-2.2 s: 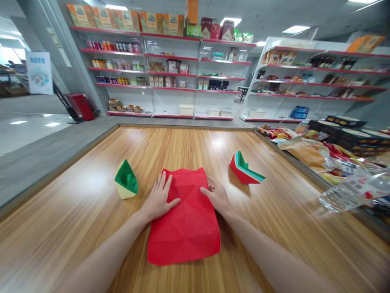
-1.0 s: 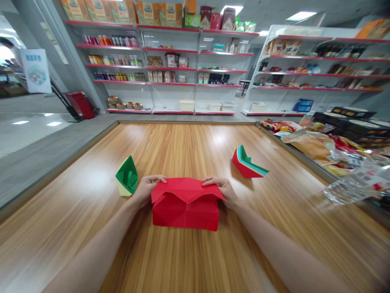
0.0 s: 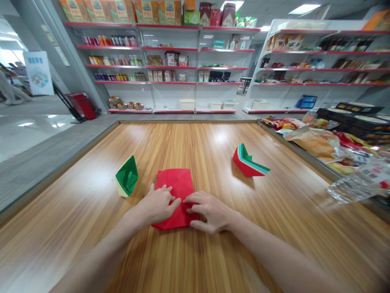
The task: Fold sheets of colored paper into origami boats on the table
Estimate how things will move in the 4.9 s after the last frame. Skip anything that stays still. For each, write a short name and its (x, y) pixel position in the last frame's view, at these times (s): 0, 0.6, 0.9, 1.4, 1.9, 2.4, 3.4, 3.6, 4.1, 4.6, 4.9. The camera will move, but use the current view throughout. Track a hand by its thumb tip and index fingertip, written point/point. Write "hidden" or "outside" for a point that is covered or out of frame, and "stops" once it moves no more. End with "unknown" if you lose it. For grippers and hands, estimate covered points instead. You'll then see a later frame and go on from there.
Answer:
red sheet of paper: (175, 196) (180, 195) (179, 199) (179, 198) (179, 199) (179, 199) (181, 197) (182, 193) (187, 193) stops
left hand: (178, 203)/(177, 201) (180, 220)/(183, 184) (182, 196)/(176, 177) (182, 204)/(175, 176) unknown
right hand: (194, 225)/(187, 216) (192, 213)/(183, 194) (191, 216)/(182, 196) (192, 205)/(189, 185) (188, 214)/(181, 195) (190, 206)/(183, 191) (201, 194)/(190, 187) (204, 191)/(194, 182) (202, 187)/(200, 173) (198, 189)/(196, 188) (199, 186)/(199, 192)

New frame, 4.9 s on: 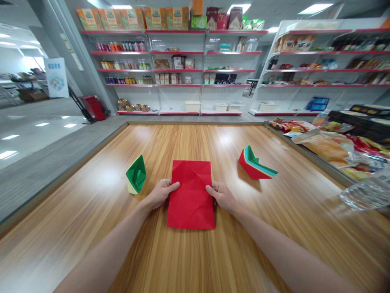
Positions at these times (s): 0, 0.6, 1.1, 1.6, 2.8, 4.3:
red sheet of paper: (191, 195) (191, 194) (191, 195) (191, 207) (195, 201) (198, 200)
left hand: (180, 184)/(184, 188) (180, 184)/(184, 187) (181, 190)/(185, 185) (181, 194)/(188, 189) (199, 211)/(200, 189) (199, 207)/(200, 191)
right hand: (205, 187)/(205, 193) (205, 187)/(206, 194) (205, 189)/(201, 190) (207, 192)/(201, 193) (203, 194)/(196, 181) (203, 194)/(201, 181)

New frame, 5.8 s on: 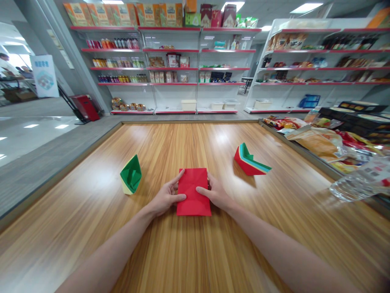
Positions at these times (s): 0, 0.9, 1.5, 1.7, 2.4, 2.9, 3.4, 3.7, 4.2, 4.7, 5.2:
red sheet of paper: (194, 191) (193, 192) (193, 192) (193, 193) (193, 194) (190, 189) (194, 179) (202, 180) (189, 187) stops
left hand: (187, 196)/(181, 170) (186, 194)/(177, 169) (186, 195)/(176, 168) (184, 198)/(178, 168) (187, 191)/(181, 169) (183, 186)/(173, 168) (184, 187)/(188, 180) (177, 178)/(182, 176) (179, 181)/(179, 172) (183, 187)/(183, 173) (184, 188)/(185, 174)
right hand: (198, 188)/(197, 175) (197, 191)/(190, 180) (196, 196)/(188, 184) (194, 193)/(188, 185) (193, 196)/(187, 188) (198, 186)/(194, 173) (202, 183)/(199, 179) (208, 178)/(205, 176) (205, 183)/(200, 185) (198, 196)/(188, 189) (197, 200)/(187, 195)

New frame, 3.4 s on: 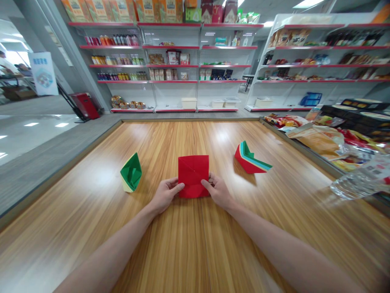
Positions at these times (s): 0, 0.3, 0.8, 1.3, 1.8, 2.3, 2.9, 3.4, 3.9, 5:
red sheet of paper: (194, 177) (202, 178) (189, 185) (189, 185) (190, 186) (189, 186) (190, 184) (192, 186) (191, 184) (194, 181)
left hand: (184, 184)/(188, 178) (178, 176)/(183, 174) (179, 179)/(179, 170) (183, 184)/(183, 170) (184, 186)/(185, 172) (184, 186)/(185, 172) (185, 190)/(188, 176) (188, 193)/(188, 172) (189, 191)/(189, 179) (187, 186)/(191, 181)
right hand: (202, 180)/(199, 177) (209, 176)/(205, 174) (205, 181)/(200, 183) (198, 194)/(188, 187) (197, 198)/(187, 192) (199, 192)/(192, 187) (200, 185)/(199, 186) (201, 181)/(200, 178) (201, 180)/(206, 169) (197, 183)/(198, 188)

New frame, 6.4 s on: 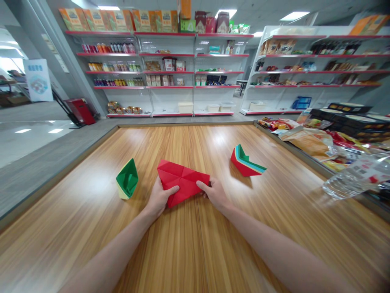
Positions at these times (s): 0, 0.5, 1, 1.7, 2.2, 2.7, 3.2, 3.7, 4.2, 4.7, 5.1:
red sheet of paper: (182, 181) (185, 194) (186, 198) (185, 198) (185, 199) (183, 201) stops
left hand: (179, 186)/(173, 173) (175, 189)/(178, 185) (180, 195)/(184, 186) (181, 195)/(185, 186) (180, 196)/(186, 186) (180, 196)/(184, 181) (179, 198)/(185, 186) unknown
right hand: (198, 182)/(197, 182) (195, 200)/(194, 202) (193, 216)/(186, 212) (189, 212)/(187, 206) (191, 207)/(181, 197) (190, 219)/(179, 206) (191, 204)/(182, 198) (199, 188)/(194, 179) (200, 188)/(194, 179) (190, 200)/(188, 190) (186, 216)/(181, 206)

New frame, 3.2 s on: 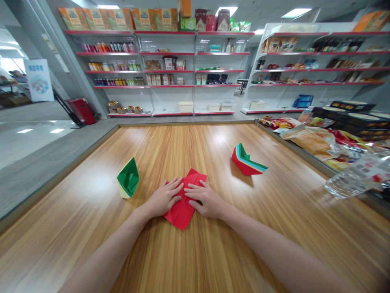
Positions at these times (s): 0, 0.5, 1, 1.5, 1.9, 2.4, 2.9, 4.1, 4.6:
red sheet of paper: (185, 200) (186, 203) (186, 202) (185, 202) (185, 201) (185, 201) (185, 192) (186, 196) (192, 199)
right hand: (192, 203)/(183, 197) (199, 187)/(194, 178) (201, 187)/(195, 179) (191, 199)/(189, 189) (187, 215)/(182, 205) (187, 230)/(179, 216) (190, 212)/(185, 215) (197, 187)/(196, 191) (203, 185)/(198, 185)

